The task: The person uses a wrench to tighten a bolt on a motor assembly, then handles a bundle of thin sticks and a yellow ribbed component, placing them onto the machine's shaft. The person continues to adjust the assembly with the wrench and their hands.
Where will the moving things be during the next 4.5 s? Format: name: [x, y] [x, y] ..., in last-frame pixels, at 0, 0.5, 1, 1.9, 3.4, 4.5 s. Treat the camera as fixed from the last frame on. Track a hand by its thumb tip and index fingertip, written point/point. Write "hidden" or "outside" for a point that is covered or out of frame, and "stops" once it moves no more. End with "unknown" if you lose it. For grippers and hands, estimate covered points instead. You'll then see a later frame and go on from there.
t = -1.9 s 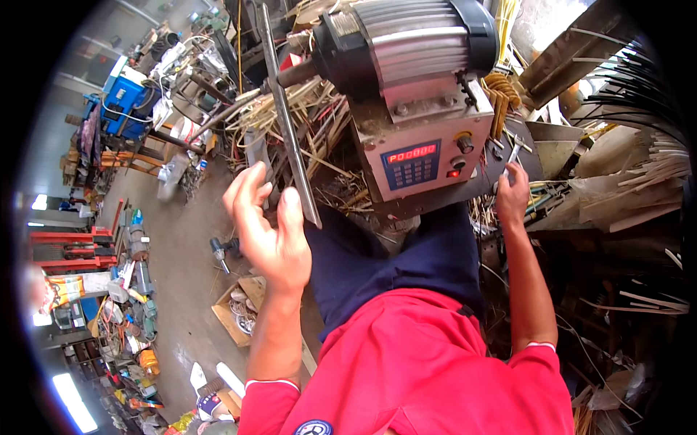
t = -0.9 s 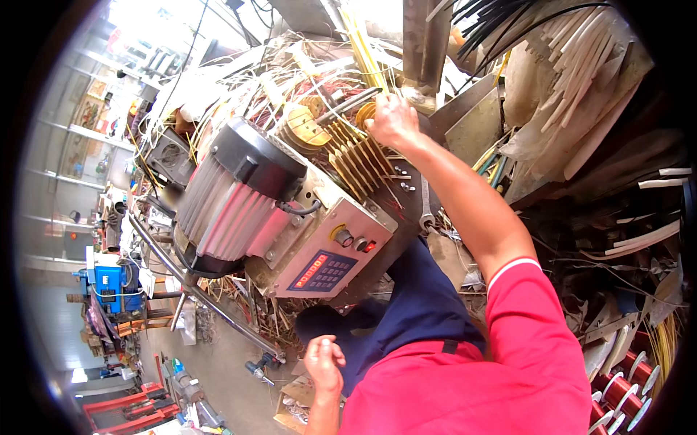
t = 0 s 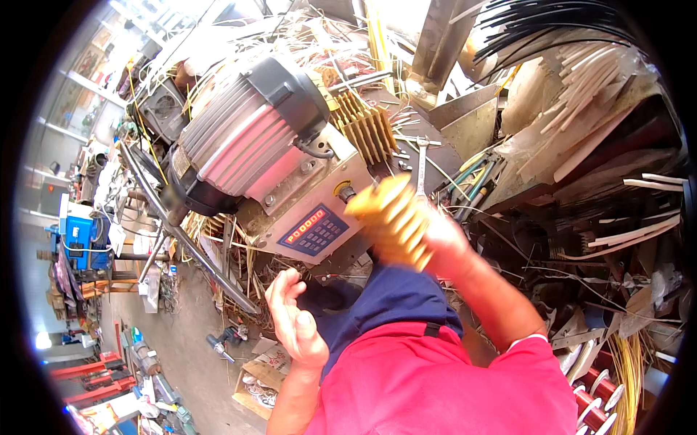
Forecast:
small yellow ribbed winding form: [390, 221] [346, 323] [342, 307] [360, 292] [373, 287] [358, 291]
large brownish ribbed winding form: [365, 128] [365, 128] [360, 136] [235, 45] [276, 43] [264, 73]
left hand: [301, 313]/[280, 271] [337, 344]/[335, 281] [311, 301]/[333, 281] [349, 289]/[362, 273] [360, 277]/[370, 266] [335, 275]/[352, 271]
right hand: [433, 230]/[380, 202] [361, 307]/[355, 321] [379, 142]/[372, 116] [245, 33]/[251, 26] [289, 27]/[306, 19] [356, 82]/[354, 76]

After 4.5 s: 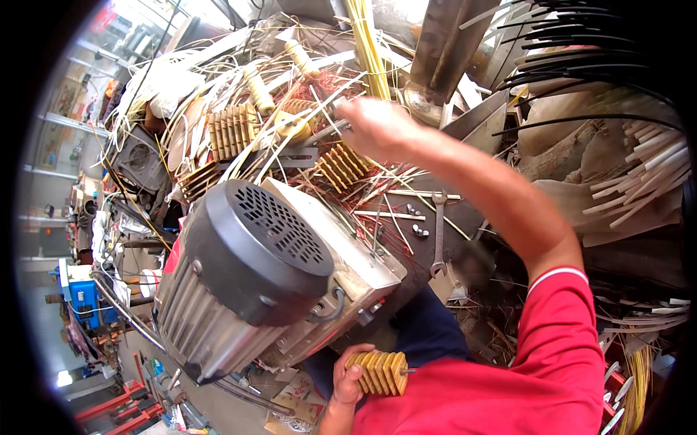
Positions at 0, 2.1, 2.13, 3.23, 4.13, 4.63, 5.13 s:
small yellow ribbed winding form: [380, 373] [388, 382] [389, 384] [395, 404] [284, 419] [256, 395] [247, 393]
left hand: [356, 366]/[371, 346] [367, 380]/[374, 359] [367, 382]/[374, 360] [370, 406]/[379, 377] [256, 430]/[264, 408] [232, 405]/[241, 383] [220, 409]/[226, 374]
right hand: [353, 132]/[347, 119] [359, 189]/[357, 186] [359, 188]/[357, 185] [416, 202]/[416, 196] [425, 299]/[416, 283] [376, 381]/[366, 381] [339, 388]/[332, 390]

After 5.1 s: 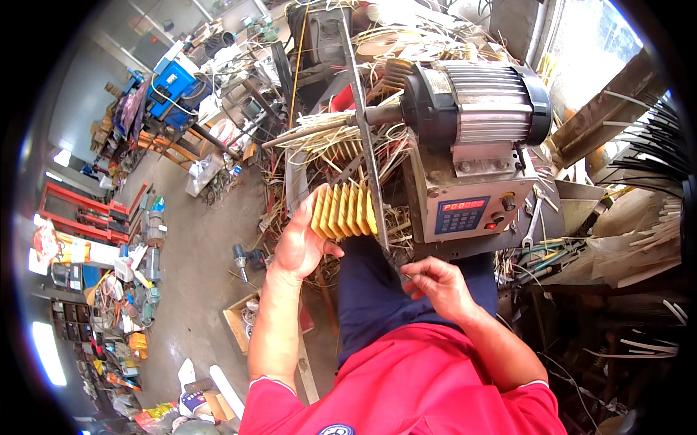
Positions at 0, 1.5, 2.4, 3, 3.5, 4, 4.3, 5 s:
small yellow ribbed winding form: [344, 211] [348, 209] [348, 210] [347, 209] [347, 211] [345, 202] [339, 179] [333, 177]
left hand: [307, 199]/[331, 186] [343, 214]/[345, 194] [344, 214]/[344, 194] [344, 213]/[345, 194] [344, 215]/[345, 196] [344, 208]/[343, 188] [339, 184]/[340, 165] [330, 183]/[334, 168]
right hand: [415, 276]/[408, 274] [397, 197]/[392, 192] [407, 221]/[395, 204] [406, 216]/[393, 203] [405, 221]/[391, 204] [393, 203]/[390, 181] [384, 176]/[383, 166] [380, 184]/[380, 159]

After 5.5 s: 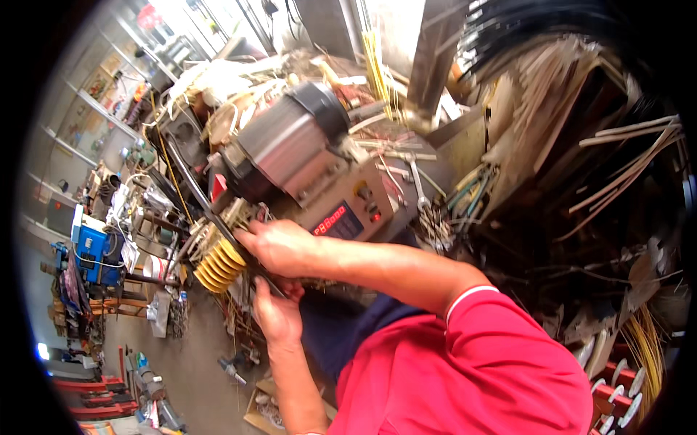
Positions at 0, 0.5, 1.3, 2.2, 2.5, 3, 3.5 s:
medium yellow ribbed winding form: hidden [332, 105] [332, 105] [293, 136] [296, 138] [341, 126] [394, 117]
left hand: [256, 275]/[274, 270] [249, 282]/[268, 271] [292, 318]/[293, 319] [318, 330]/[315, 330] stops
right hand: [261, 254]/[247, 235] [245, 253]/[254, 245] [384, 157]/[382, 153] [315, 124]/[313, 125] [310, 136]/[320, 134] [349, 108]/[354, 107] [397, 96]/[397, 97]

